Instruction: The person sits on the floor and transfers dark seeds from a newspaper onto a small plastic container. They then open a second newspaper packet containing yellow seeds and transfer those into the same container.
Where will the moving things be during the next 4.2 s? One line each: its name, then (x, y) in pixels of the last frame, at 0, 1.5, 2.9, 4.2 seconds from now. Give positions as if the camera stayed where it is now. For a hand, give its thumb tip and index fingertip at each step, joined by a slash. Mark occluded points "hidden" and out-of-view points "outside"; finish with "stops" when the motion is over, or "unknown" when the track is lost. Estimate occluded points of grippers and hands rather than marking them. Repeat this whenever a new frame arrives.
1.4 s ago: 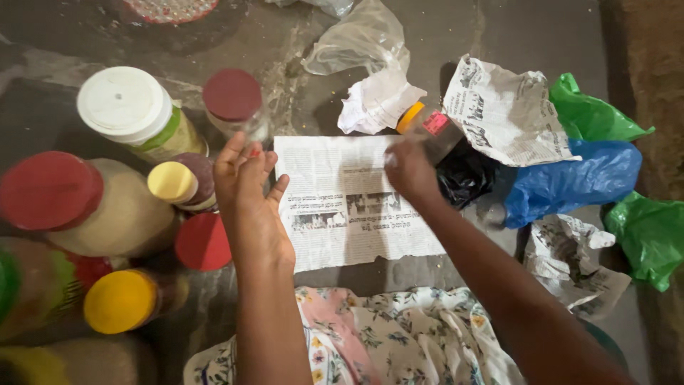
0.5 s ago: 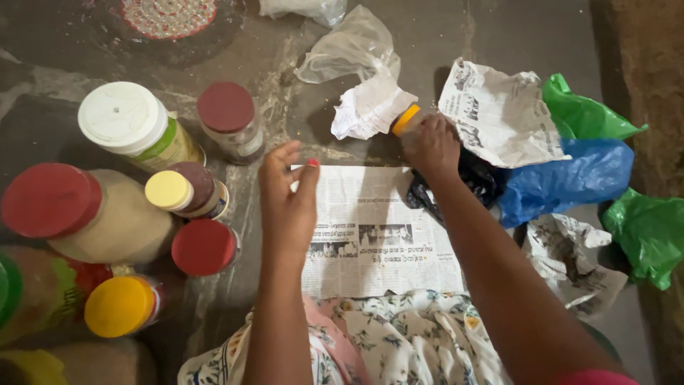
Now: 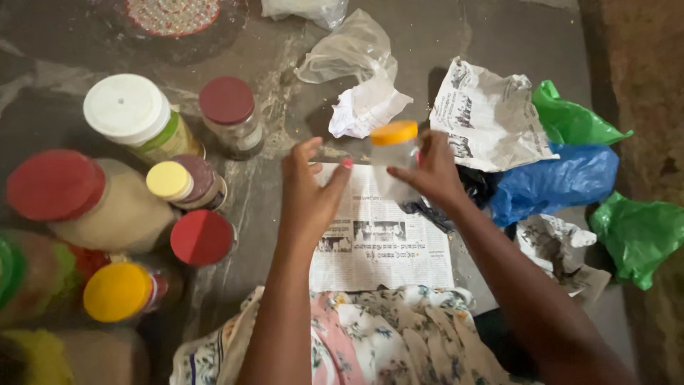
small clear plastic jar: (397, 168) (397, 233) (389, 271) (381, 229)
orange jar lid: (393, 133) (416, 228) (418, 232) (395, 221)
left hand: (348, 166)/(316, 140) (394, 267)/(381, 206) (401, 256)/(380, 260) (384, 260)/(380, 201)
right hand: (392, 171)/(422, 136) (409, 251)/(399, 207) (421, 263)/(406, 233) (398, 226)/(399, 200)

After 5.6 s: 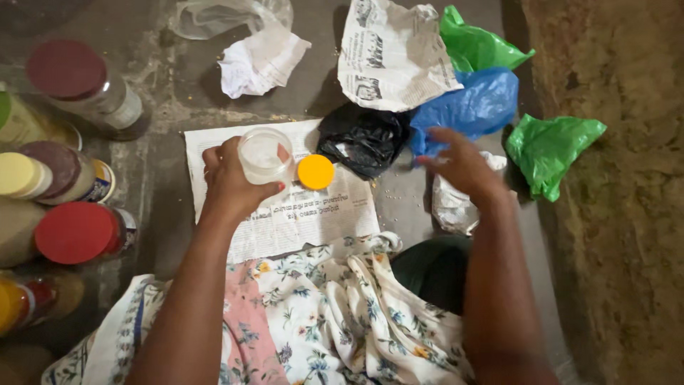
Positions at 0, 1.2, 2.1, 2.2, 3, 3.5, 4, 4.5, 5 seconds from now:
small clear plastic jar: (265, 159) (250, 178) (241, 187) stops
orange jar lid: (315, 171) (315, 171) (315, 171) (320, 173) (268, 91) (265, 100) stops
newspaper packet of yellow seeds: (460, 198) (456, 184) (423, 125) (418, 121) (387, 127) (336, 180) (338, 182) (351, 169) (353, 168)
left hand: (280, 193)/(242, 141) (266, 193)/(223, 165) (306, 178)/(288, 142) (330, 187)/(314, 152) (288, 106)/(255, 75) (314, 228)/(291, 190) (331, 247)/(334, 202) (337, 254)/(337, 210) (339, 241)/(342, 200)
right hand: (421, 164)/(434, 134) (459, 216)/(462, 213) (429, 152)/(429, 135) (426, 155)/(426, 136) (411, 162)/(410, 146) (372, 191)/(368, 183) (370, 169)/(356, 157) (350, 192)/(349, 170) (348, 192)/(342, 177)

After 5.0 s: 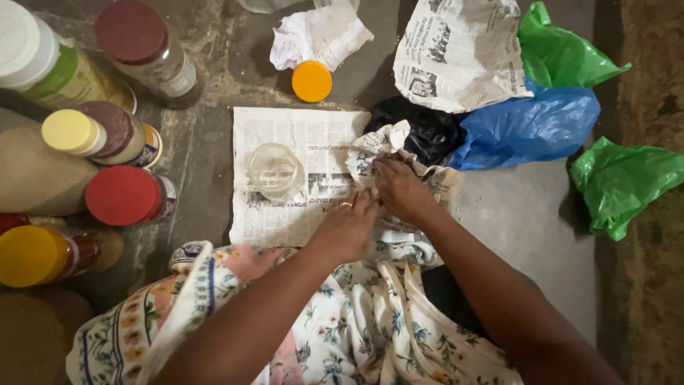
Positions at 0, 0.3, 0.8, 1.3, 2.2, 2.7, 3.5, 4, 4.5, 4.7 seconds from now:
newspaper packet of yellow seeds: (398, 174) (395, 175) (397, 179) (398, 177) (399, 177) (396, 168) (377, 172) (377, 178) (377, 177) (375, 171)
left hand: (363, 240)/(374, 198) (361, 230)/(377, 199) (364, 233)/(380, 199) (370, 230)/(379, 199) (373, 224)/(377, 189) (361, 178)/(376, 150) (373, 182)/(357, 171) (346, 198)/(346, 155) (335, 203)/(349, 157) (332, 207)/(345, 159)
right hand: (381, 188)/(378, 171) (396, 188)/(398, 184) (407, 180)/(404, 171) (412, 182)/(406, 167) (397, 195)/(407, 191) (361, 220)/(372, 173) (416, 176)/(405, 160) (425, 170)/(421, 167) (396, 165)/(396, 154) (379, 152)/(381, 125)

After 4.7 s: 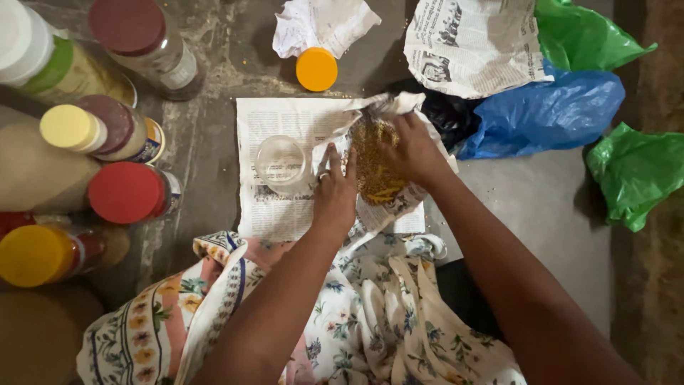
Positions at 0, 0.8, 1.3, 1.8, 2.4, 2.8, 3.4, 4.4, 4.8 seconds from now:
small clear plastic jar: (282, 164) (282, 164) (282, 164) (271, 165) (280, 166) (293, 183) (303, 184) (308, 186) (310, 184)
left hand: (338, 203)/(349, 154) (347, 211)/(343, 150) (393, 225)/(384, 166) (285, 206)/(238, 157) (286, 204)/(251, 160) (272, 198)/(268, 163) (291, 204)/(288, 171) (295, 205)/(295, 173) (295, 202)/(296, 175)
right hand: (385, 146)/(386, 118) (404, 206)/(408, 138) (398, 197)/(406, 142) (382, 217)/(388, 180) (388, 213)/(388, 188) (399, 201)/(398, 190) (403, 196)/(405, 191) (390, 197)/(400, 191) (398, 170)/(402, 164)

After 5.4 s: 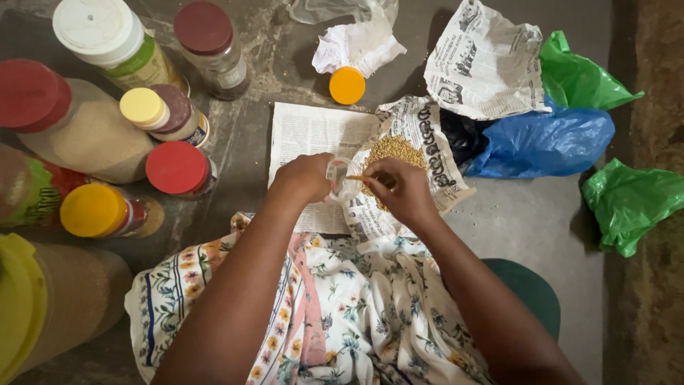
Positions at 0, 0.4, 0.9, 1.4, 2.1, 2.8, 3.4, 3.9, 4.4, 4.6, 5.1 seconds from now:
small clear plastic jar: (338, 179) (337, 178) (341, 179) (340, 201) (339, 174) (340, 180) (341, 184) (345, 192) (340, 180) stops
small yellow turmeric stick: (358, 178) (356, 186) (353, 197) (349, 209) (342, 182) (337, 185) (336, 191) hidden hidden hidden hidden
left hand: (331, 188)/(332, 163) (329, 186)/(330, 162) (332, 185)/(336, 163) (320, 199)/(330, 171) (324, 174)/(332, 149) (325, 181)/(337, 158) (326, 185)/(341, 165) (335, 192)/(343, 168) (323, 183)/(333, 155) stops
right hand: (367, 181)/(367, 174) (418, 159)/(421, 149) (415, 201)/(421, 189) (416, 214)/(425, 198) (395, 223)/(406, 195) (406, 218)/(413, 199) (410, 197)/(414, 196) (378, 192)/(374, 170) (411, 210)/(416, 199) (405, 224)/(406, 210) (409, 228)/(410, 215)

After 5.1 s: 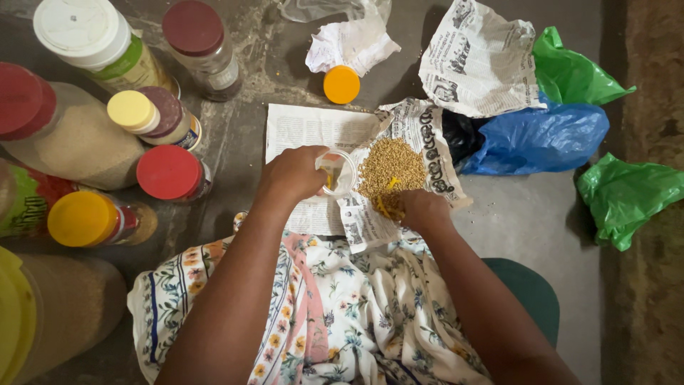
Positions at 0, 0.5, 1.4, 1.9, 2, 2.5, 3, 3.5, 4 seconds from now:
small yellow turmeric stick: hidden hidden hidden hidden hidden hidden hidden (405, 159) (408, 174)
left hand: (317, 177)/(328, 151) (320, 179)/(329, 150) (327, 190)/(338, 167) (326, 186)/(338, 165) stops
right hand: (405, 220)/(406, 207) (401, 200)/(403, 198) (399, 161)/(398, 155) (397, 192)/(401, 177) (398, 203)/(401, 191) (397, 216)/(402, 209) (399, 203)/(404, 199) (403, 165)/(408, 158) (409, 177)/(410, 170)

